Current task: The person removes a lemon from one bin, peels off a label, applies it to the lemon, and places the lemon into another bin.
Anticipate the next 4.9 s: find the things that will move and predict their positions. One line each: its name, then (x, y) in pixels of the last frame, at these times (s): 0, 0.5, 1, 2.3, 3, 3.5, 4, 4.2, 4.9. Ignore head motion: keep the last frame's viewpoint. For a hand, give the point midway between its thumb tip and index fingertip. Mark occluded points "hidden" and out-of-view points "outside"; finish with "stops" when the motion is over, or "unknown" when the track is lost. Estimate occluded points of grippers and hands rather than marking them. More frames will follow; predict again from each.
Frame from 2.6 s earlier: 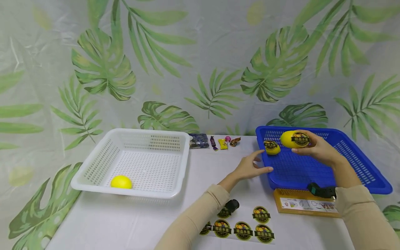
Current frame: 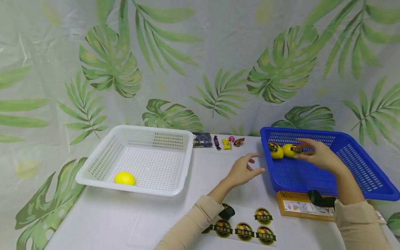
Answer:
yellow lemon: (124, 179) (124, 179) (124, 179) (124, 179) (125, 180) (126, 179) (127, 179) (136, 174) (179, 141)
left hand: (263, 161) (198, 146) (143, 149) (127, 166) (133, 178) (134, 178) (135, 176) (142, 172) (185, 140)
right hand: (296, 148) (279, 179) (257, 207) (263, 215) stops

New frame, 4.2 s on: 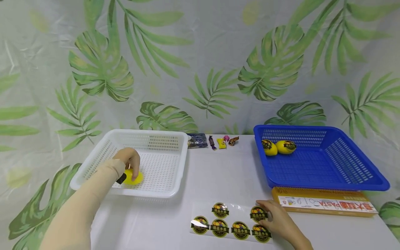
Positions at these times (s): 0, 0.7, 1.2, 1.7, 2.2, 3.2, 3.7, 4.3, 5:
yellow lemon: (132, 177) (174, 142) (211, 151) (229, 177) (227, 180) stops
round black and gold label: (259, 215) (259, 215) (259, 215) (259, 215) (259, 215) (244, 197) (241, 199) (223, 175) (211, 169)
clear sheet of round labels: (231, 220) (231, 220) (231, 220) (231, 220) (230, 220) (218, 210) (216, 211) (221, 218) (221, 220)
left hand: (137, 175) (179, 141) (217, 152) (233, 177) (232, 178) (243, 191) (240, 192) (220, 173) (209, 168)
right hand: (259, 212) (259, 212) (260, 212) (261, 212) (263, 212) (248, 195) (247, 197) (253, 204) (227, 178)

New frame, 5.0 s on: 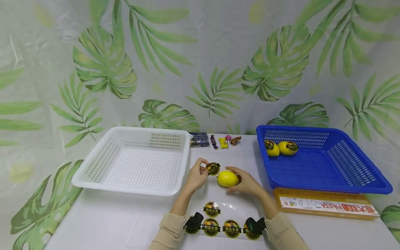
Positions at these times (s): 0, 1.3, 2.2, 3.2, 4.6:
yellow lemon: (227, 179) (226, 161) (221, 159) (222, 159) (296, 142)
round black and gold label: (212, 169) (225, 159) (222, 158) (221, 156) (299, 139)
left hand: (210, 168) (225, 153) (223, 155) (226, 157) (268, 156)
right hand: (228, 178) (224, 161) (221, 159) (223, 159) (294, 144)

